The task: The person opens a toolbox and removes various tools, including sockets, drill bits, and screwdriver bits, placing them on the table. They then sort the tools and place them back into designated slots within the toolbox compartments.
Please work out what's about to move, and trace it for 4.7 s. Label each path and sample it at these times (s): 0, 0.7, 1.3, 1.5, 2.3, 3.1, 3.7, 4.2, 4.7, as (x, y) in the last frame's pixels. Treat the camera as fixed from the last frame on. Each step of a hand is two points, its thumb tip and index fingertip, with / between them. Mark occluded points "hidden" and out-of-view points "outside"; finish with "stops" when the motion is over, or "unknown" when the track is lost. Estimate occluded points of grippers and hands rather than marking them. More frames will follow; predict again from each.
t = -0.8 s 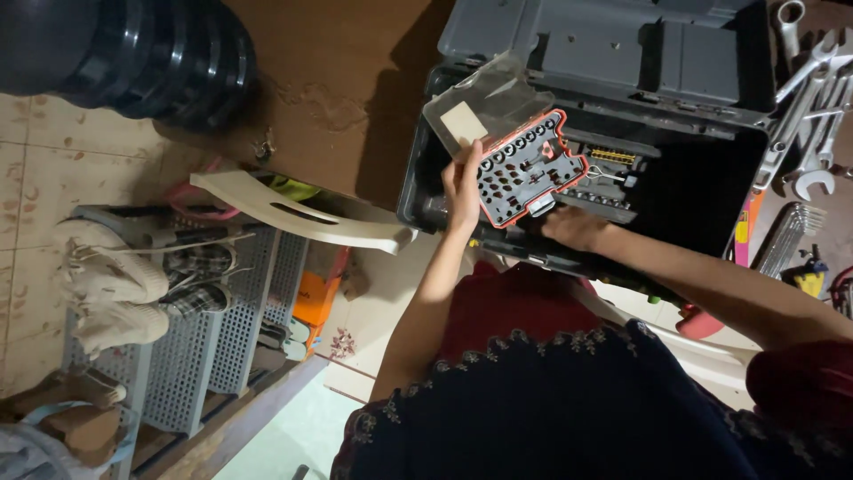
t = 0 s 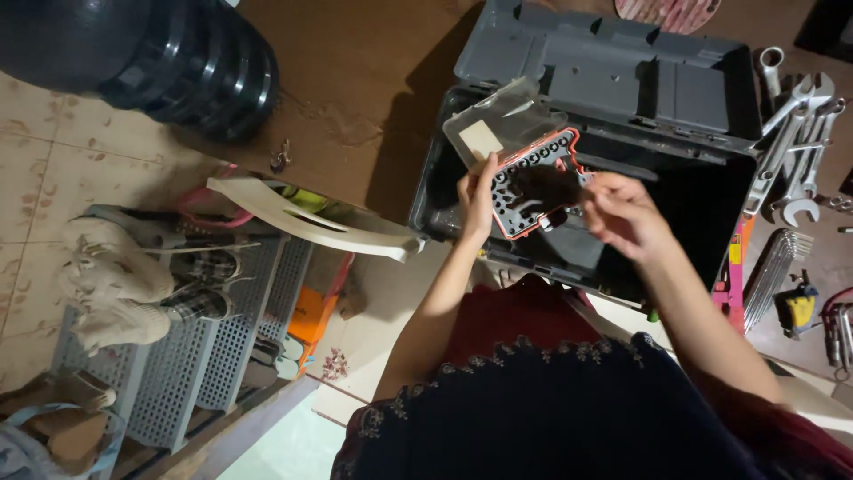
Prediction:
orange socket and bit case with clear lid: (530, 179) (533, 157) (537, 154) (540, 157) (503, 188) (526, 174) (423, 186) (447, 189) (453, 188)
small screwdriver bit: (582, 188) (492, 190) (493, 189) hidden hidden hidden hidden hidden hidden
left hand: (498, 154)/(506, 161) (489, 153)/(503, 154) (486, 156)/(501, 153) (486, 156)/(502, 158) (447, 172)/(471, 168) (467, 147)/(494, 146) (351, 186)/(378, 177) (390, 183)/(401, 177) (400, 184)/(422, 174)
right hand: (597, 198)/(588, 189) (499, 193)/(495, 190) (506, 193)/(497, 197) (504, 200)/(495, 198) (645, 255)/(633, 235) (637, 281)/(630, 272) (550, 273)/(558, 278) (525, 190)/(528, 189) (535, 183)/(527, 174)

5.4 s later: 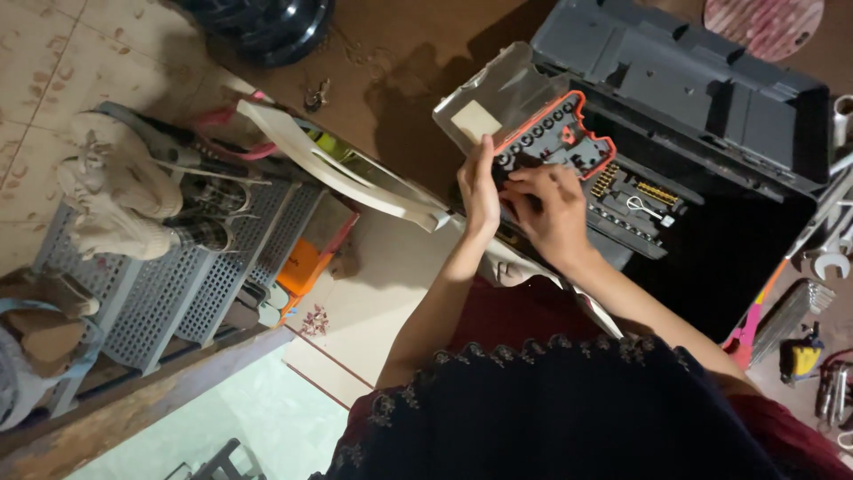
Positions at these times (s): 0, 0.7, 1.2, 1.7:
orange socket and bit case with clear lid: (546, 143) (731, 221) (740, 233) (620, 152)
left hand: (487, 142)/(502, 139) (688, 171)/(701, 178) (717, 175)/(716, 181) (583, 86)/(601, 96)
right hand: (509, 188)/(511, 183) (772, 342)/(773, 318) (785, 382)/(791, 363) (616, 277)/(612, 271)

